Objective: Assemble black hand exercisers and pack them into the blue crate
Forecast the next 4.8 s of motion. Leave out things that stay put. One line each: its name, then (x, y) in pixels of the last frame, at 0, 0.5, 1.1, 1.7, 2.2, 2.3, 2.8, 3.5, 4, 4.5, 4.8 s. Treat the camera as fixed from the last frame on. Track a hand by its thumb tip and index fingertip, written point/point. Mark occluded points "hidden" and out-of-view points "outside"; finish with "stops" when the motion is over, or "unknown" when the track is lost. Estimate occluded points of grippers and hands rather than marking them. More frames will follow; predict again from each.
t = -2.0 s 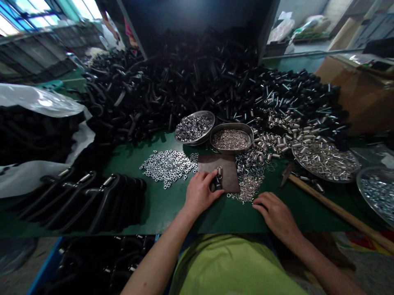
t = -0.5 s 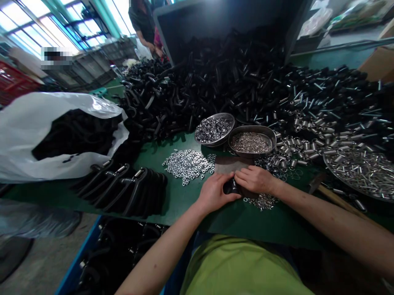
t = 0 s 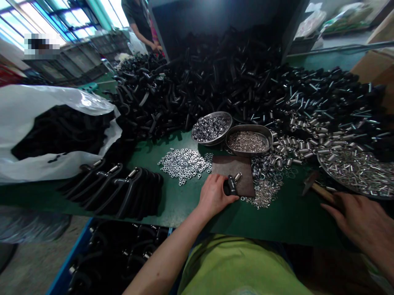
wooden-handled hammer: (336, 200) (304, 186) (257, 188) (285, 190) (338, 212) stops
black exerciser handle with spring: (231, 185) (231, 185) (230, 188) (231, 184) (243, 183) (247, 187) (247, 186) (246, 184) (249, 196) (243, 200) (237, 197)
black hooked exerciser handle: hidden hidden hidden hidden hidden hidden (152, 121) (187, 146) (221, 181) (222, 187) (217, 184)
left hand: (237, 197)/(229, 180) (237, 198)/(229, 180) (238, 198)/(228, 180) (238, 197)/(228, 180) (259, 197)/(241, 181) (258, 197)/(249, 182) (160, 121)/(155, 118) (188, 134)/(185, 129) (255, 203)/(236, 180) (250, 202)/(237, 185) (240, 200)/(217, 163)
right hand: (323, 205)/(330, 199) (306, 193)/(297, 174) (262, 192)/(253, 178) (282, 200)/(276, 183) (278, 201)/(275, 179) (257, 191)/(251, 177) unknown

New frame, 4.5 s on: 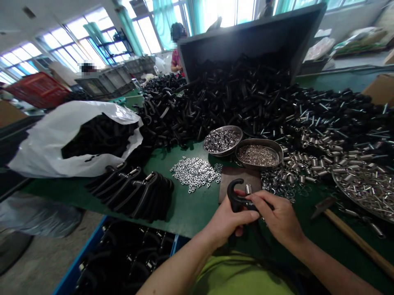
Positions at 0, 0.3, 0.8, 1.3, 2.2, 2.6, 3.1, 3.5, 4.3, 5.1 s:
black exerciser handle with spring: (252, 211) (246, 208) (247, 211) (249, 199) (240, 196) (240, 195) (239, 190) (239, 197) stops
black hooked exerciser handle: (232, 197) (227, 193) (230, 203) (234, 186) (228, 182) (227, 183) (224, 191) (225, 182) stops
left hand: (259, 213)/(246, 196) (249, 211)/(227, 173) (253, 223)/(236, 185) (248, 200)/(237, 175) (234, 185)/(232, 176) (233, 185)/(233, 177) (258, 203)/(258, 203) (229, 180)/(230, 182) (229, 191)/(234, 182) (225, 195)/(233, 183)
right hand: (254, 196)/(247, 200) (259, 193)/(252, 196) (242, 200)/(244, 205) (258, 187)/(260, 190) (384, 189)/(374, 183) outside/(388, 183) (260, 203)/(255, 206) (252, 179)/(245, 179) (235, 170)/(235, 173) (238, 171)/(235, 173)

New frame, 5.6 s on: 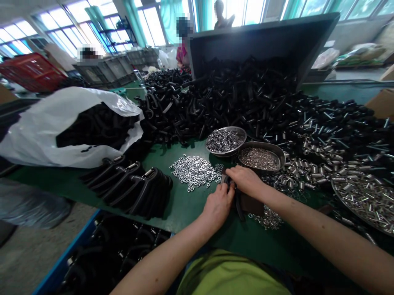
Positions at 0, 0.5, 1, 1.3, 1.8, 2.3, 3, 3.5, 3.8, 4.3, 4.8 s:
wooden-handled hammer: (346, 234) (346, 234) (346, 234) (347, 239) (292, 198) (320, 211) (373, 252) stops
black exerciser handle with spring: (238, 202) (238, 203) (240, 201) (241, 202) (241, 202) (243, 190) (252, 199) (252, 199) (252, 199) (243, 200) (242, 200)
black hooked exerciser handle: (227, 184) (226, 183) (227, 183) (228, 184) (228, 183) (229, 185) (228, 193) (228, 193) (228, 193) (229, 188) (229, 189)
left hand: (227, 196)/(234, 185) (228, 195)/(233, 186) (227, 196)/(235, 184) (227, 196)/(235, 184) (227, 196)/(235, 184) (231, 196)/(236, 185) (269, 228)/(271, 225) (281, 227)/(280, 226) (268, 211)/(272, 211) (231, 193)/(228, 194) (230, 189)/(228, 190)
right hand: (236, 178)/(230, 178) (237, 182)/(230, 178) (269, 191)/(259, 178) (350, 245)/(339, 235) (291, 198)/(282, 187) (310, 213)/(305, 194) (296, 223)/(291, 223) (292, 221)/(290, 224) (282, 195)/(279, 194) (246, 178)/(244, 179) (244, 177)/(242, 178)

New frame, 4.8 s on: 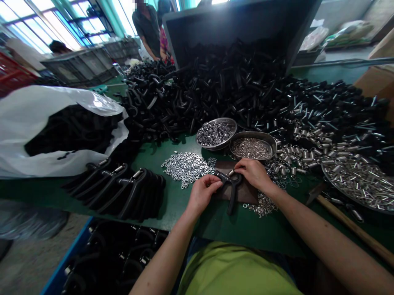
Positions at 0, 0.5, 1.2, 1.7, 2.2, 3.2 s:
wooden-handled hammer: (348, 221) (348, 221) (339, 213) (304, 197) (265, 179) (252, 199)
left hand: (222, 183)/(220, 183) (231, 181)/(230, 179) (231, 181)/(230, 179) (224, 189)/(232, 178) (221, 195)/(229, 182) (220, 194)/(221, 189)
right hand: (236, 169)/(235, 170) (236, 170)/(235, 169) (322, 210)/(323, 207) unknown

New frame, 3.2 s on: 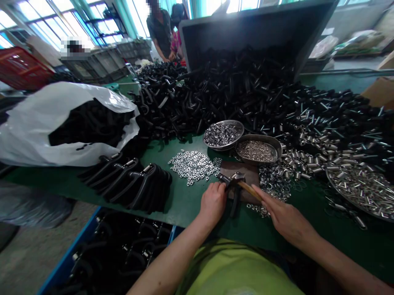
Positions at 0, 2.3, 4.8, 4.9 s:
wooden-handled hammer: (259, 197) hidden (341, 220) (341, 220)
black exerciser handle with spring: (235, 196) (183, 203) hidden hidden
black hooked exerciser handle: (224, 183) (171, 195) hidden hidden
left hand: (225, 192)/(226, 188) (174, 200)/(173, 198) (243, 112)/(239, 111) (242, 113)/(238, 112)

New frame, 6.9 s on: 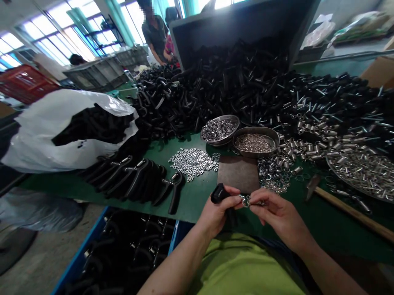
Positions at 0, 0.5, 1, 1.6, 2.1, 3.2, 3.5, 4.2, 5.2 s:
black exerciser handle: (220, 197) (229, 204) (242, 208) (231, 212) (235, 213) (238, 202) (231, 203) (233, 200) (236, 186)
silver coil spring: (252, 202) (253, 193) (254, 197) (242, 194) (245, 191) (244, 184) (230, 179) (226, 178) (237, 171)
adjustment screw with black knob: hidden hidden hidden hidden hidden hidden (291, 130) (243, 191) (244, 186)
left hand: (242, 199)/(238, 193) (245, 201)/(242, 200) (260, 209)/(253, 209) (245, 203)/(239, 210) (241, 191)/(247, 206) (239, 183)/(248, 198) (231, 182)/(236, 192) (230, 182)/(234, 190) (248, 189)/(230, 180)
right hand: (251, 206)/(250, 205) (250, 193)/(250, 188) (251, 197)/(245, 196) (305, 181)/(303, 182) (284, 182)/(281, 182) (300, 137)/(291, 134) (294, 136)/(286, 134) (242, 184)/(243, 195) (248, 178)/(243, 181)

